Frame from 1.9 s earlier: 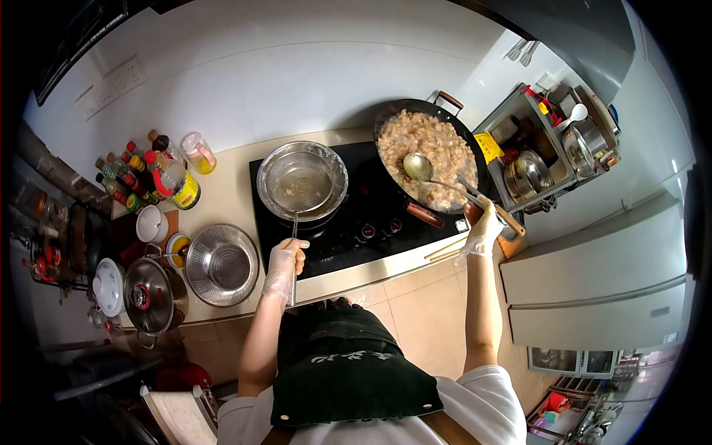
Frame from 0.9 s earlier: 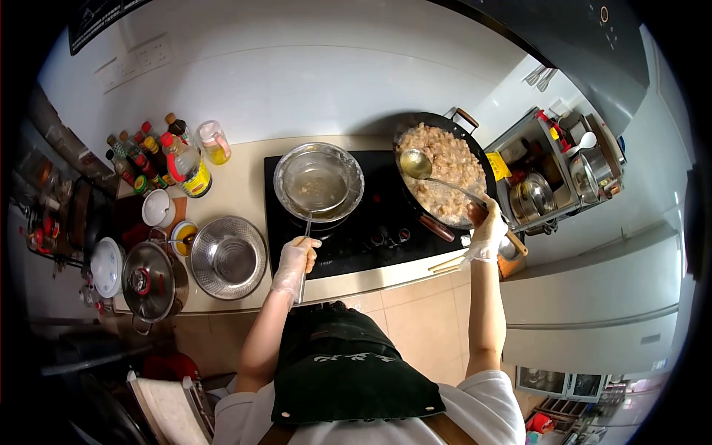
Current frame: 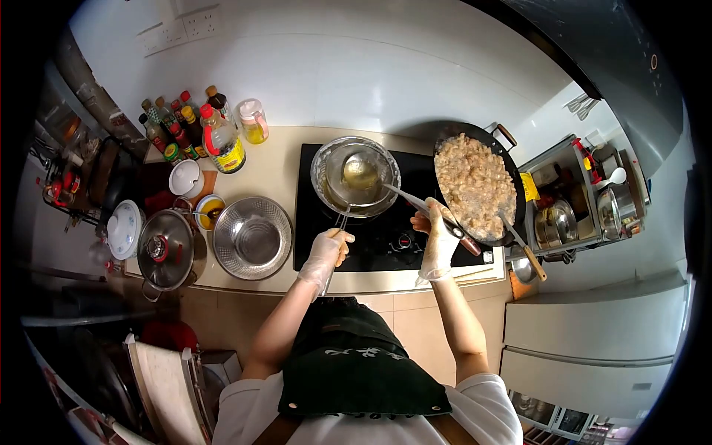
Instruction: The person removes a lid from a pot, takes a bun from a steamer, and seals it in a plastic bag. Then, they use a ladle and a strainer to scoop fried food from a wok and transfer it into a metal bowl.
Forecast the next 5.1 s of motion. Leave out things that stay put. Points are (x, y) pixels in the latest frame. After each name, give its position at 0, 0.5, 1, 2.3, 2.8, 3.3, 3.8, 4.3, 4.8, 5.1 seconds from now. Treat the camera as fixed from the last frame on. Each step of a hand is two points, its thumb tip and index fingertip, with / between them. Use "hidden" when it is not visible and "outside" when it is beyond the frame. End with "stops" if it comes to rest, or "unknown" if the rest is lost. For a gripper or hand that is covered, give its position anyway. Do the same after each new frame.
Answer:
long-handled metal ladle: (362, 174) (369, 180) (477, 175) (474, 203) (477, 197) (465, 190) (430, 164) (371, 179) (380, 168) (438, 161)
right hand: (435, 204)/(428, 202) (402, 247)/(402, 236) (531, 230)/(528, 231) (519, 242)/(516, 245) (524, 240)/(521, 244) (517, 235)/(514, 236) (506, 215)/(500, 215) (436, 219)/(432, 218) (418, 245)/(418, 239) (509, 228)/(502, 225)

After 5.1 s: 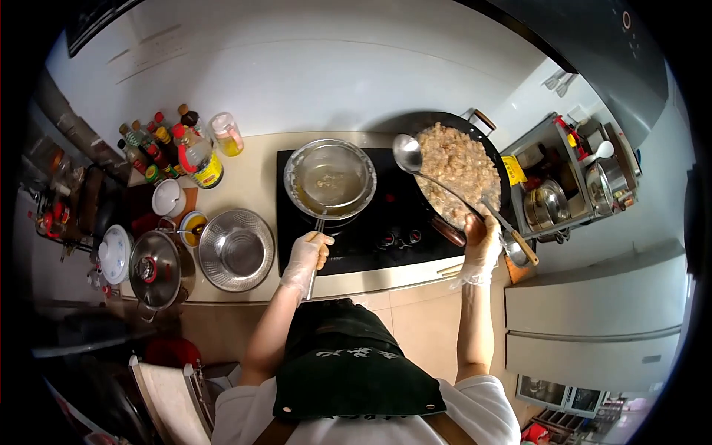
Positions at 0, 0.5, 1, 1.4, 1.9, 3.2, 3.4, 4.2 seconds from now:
long-handled metal ladle: (408, 155) (446, 189) (446, 188) (450, 186) (450, 186) (340, 173) (339, 178) (439, 184)
right hand: (489, 216)/(482, 214) (501, 235)/(496, 233) (499, 230)/(496, 231) (502, 227)/(499, 229) (505, 227)/(501, 229) (390, 226)/(390, 221) (370, 254)/(370, 245) (496, 231)/(492, 229)

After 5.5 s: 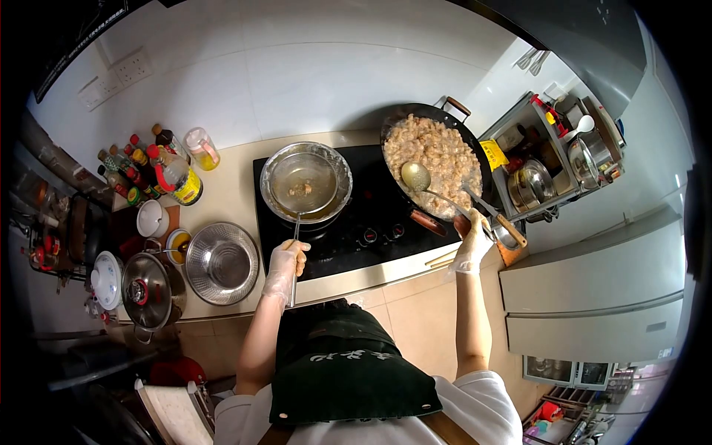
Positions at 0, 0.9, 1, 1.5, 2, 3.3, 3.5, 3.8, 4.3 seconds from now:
long-handled metal ladle: (416, 178) (415, 173) (414, 170) (357, 148) (307, 183) (416, 180) stops
right hand: (476, 211)/(472, 212) (479, 206)/(475, 208) (479, 203)/(476, 205) (451, 181)/(448, 181) (381, 207)/(376, 204) (479, 217)/(475, 217) stops

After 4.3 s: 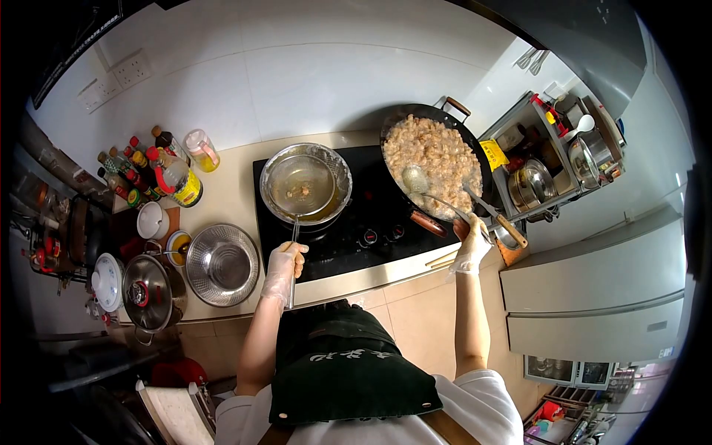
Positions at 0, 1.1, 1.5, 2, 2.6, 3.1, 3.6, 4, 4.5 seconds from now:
long-handled metal ladle: (416, 181) (410, 165) (349, 158) (313, 179) (328, 169) (425, 178) stops
right hand: (474, 214)/(471, 216) (482, 200)/(478, 200) (444, 191)/(439, 191) (382, 214)/(379, 209) (416, 209)/(407, 209) (485, 212)/(484, 215) stops

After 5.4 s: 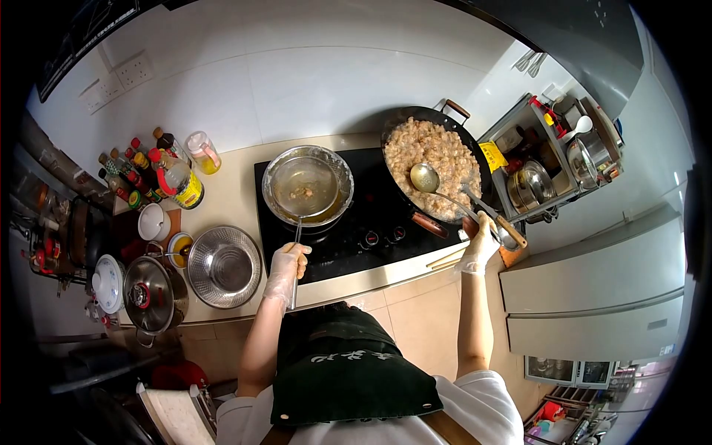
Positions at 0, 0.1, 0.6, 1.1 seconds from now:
long-handled metal ladle: (425, 179) (424, 177) (365, 162) (316, 186)
right hand: (485, 213)/(482, 214) (485, 211)/(482, 211) (459, 198)/(456, 196) (388, 217)/(384, 213)

